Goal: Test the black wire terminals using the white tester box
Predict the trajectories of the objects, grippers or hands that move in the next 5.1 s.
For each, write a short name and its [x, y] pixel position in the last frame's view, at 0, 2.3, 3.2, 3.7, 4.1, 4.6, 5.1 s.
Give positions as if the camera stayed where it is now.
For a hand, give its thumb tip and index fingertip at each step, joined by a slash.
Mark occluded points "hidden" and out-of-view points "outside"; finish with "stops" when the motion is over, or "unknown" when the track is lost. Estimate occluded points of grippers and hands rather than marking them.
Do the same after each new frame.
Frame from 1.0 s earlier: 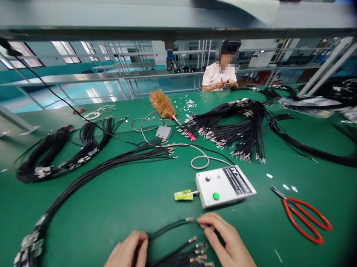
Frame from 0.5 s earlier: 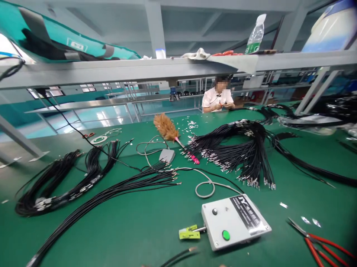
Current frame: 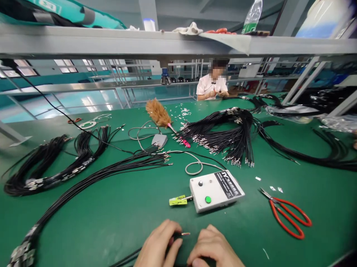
black cable with stripped wire ends: [176, 236] [170, 219] [171, 219] [171, 220] [165, 220] [161, 210] [162, 207]
left hand: [178, 237]/[183, 239] [174, 217]/[173, 227] [171, 219]/[174, 212] [170, 215]/[172, 221] [171, 216]/[173, 226] [166, 207]/[166, 216] [168, 201]/[167, 209]
right hand: [187, 263]/outside [174, 212]/[176, 219] [173, 213]/[174, 221] [171, 218]/[176, 228] [178, 220]/[173, 214] [182, 204]/[182, 197] [182, 198]/[183, 201]

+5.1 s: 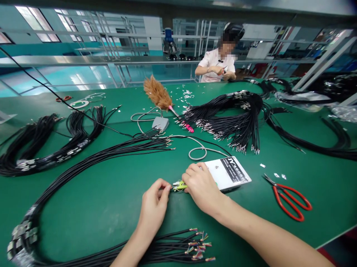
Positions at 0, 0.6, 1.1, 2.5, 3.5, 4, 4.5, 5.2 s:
black cable with stripped wire ends: [166, 191] [166, 189] [168, 187] [126, 204] stops
black cable with stripped wire ends: hidden hidden hidden [167, 216] [172, 209] [174, 208] [176, 206] [167, 194]
left hand: [172, 185]/[171, 192] [173, 185]/[173, 191] [173, 185]/[172, 191] [182, 210]/[182, 217] [181, 209]/[185, 213] [182, 209]/[186, 201] [182, 204]/[181, 214] [173, 190]/[169, 197]
right hand: [185, 182]/[187, 185] [184, 187]/[187, 182] [221, 196]/[218, 201] [202, 241]/[195, 241] [182, 206]/[182, 209] [178, 205]/[180, 212] [186, 208]/[185, 216] [186, 188]/[187, 184]

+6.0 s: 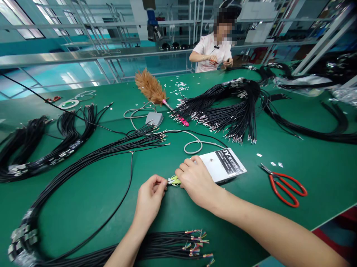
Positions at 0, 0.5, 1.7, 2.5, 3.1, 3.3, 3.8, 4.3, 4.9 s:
black cable with stripped wire ends: [163, 183] [162, 183] [122, 207] stops
black cable with stripped wire ends: hidden hidden [183, 229] [166, 216] [167, 214] [169, 213] [169, 210] [159, 187] [162, 183]
left hand: [169, 180]/[167, 186] [169, 180]/[167, 186] [180, 229]/[187, 234] [172, 212]/[172, 224] [179, 213]/[182, 210] [172, 206]/[175, 209] [174, 207]/[176, 216] [166, 184]/[164, 191] [169, 180]/[166, 187]
right hand: [179, 178]/[180, 180] [224, 191]/[217, 194] [207, 226]/[198, 227] [176, 204]/[179, 209] [172, 210]/[177, 213] [175, 210]/[178, 216] [177, 210]/[180, 211] [182, 178]/[181, 178] [180, 177]/[182, 181]

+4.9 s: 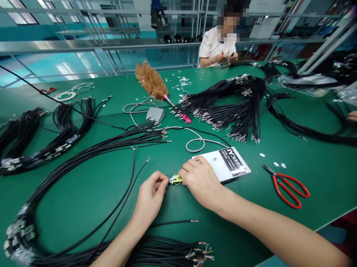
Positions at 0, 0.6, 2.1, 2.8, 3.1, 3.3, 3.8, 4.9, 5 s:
black cable with stripped wire ends: [164, 182] [166, 181] [129, 220] stops
black cable with stripped wire ends: hidden hidden [186, 222] [181, 223] [178, 216] [178, 216] [175, 211] [164, 182] [164, 183]
left hand: [170, 179]/[167, 186] [169, 180]/[168, 186] [182, 220]/[190, 228] [183, 218]/[183, 231] [180, 215]/[181, 214] [184, 214]/[185, 214] [180, 205]/[176, 214] [170, 178]/[164, 186] [170, 179]/[165, 186]
right hand: [181, 175]/[183, 179] [222, 193]/[217, 197] [195, 215]/[193, 219] [190, 215]/[190, 220] [183, 211]/[185, 220] [181, 212]/[183, 220] [180, 219]/[185, 205] [186, 179]/[186, 178] [187, 178]/[186, 179]

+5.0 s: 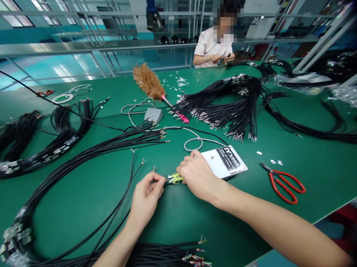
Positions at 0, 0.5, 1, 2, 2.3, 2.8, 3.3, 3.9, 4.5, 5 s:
black cable with stripped wire ends: [162, 182] [163, 181] [163, 180] [106, 193] [124, 201] stops
black cable with stripped wire ends: hidden hidden hidden hidden [189, 242] [178, 213] [176, 213] [177, 211] [173, 207] [158, 190]
left hand: [168, 178]/[163, 185] [170, 177]/[166, 184] [171, 178]/[166, 185] [113, 168]/[110, 162] [184, 239]/[189, 246] [178, 217]/[181, 218] [180, 214]/[181, 223] [181, 206]/[180, 210] [179, 203]/[176, 212] [166, 184]/[161, 192]
right hand: [185, 177]/[185, 178] [182, 180]/[182, 177] [216, 190]/[211, 193] unknown

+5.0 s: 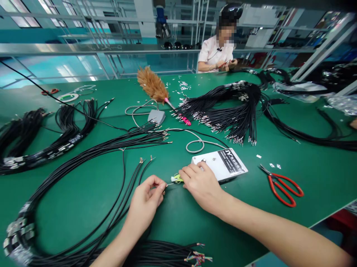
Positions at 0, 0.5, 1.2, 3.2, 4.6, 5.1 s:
black cable with stripped wire ends: [162, 188] [164, 182] [166, 180] [141, 203] stops
black cable with stripped wire ends: hidden hidden hidden [155, 237] [168, 217] [170, 214]
left hand: [169, 182]/[165, 190] [171, 177]/[166, 183] [171, 178]/[168, 183] [149, 240]/[149, 240] [179, 210]/[181, 220] [180, 211]/[177, 218]
right hand: [184, 178]/[183, 178] [185, 174]/[186, 179] [219, 184]/[214, 183] [204, 211]/[199, 217] [183, 206]/[185, 209] [181, 207]/[181, 208]

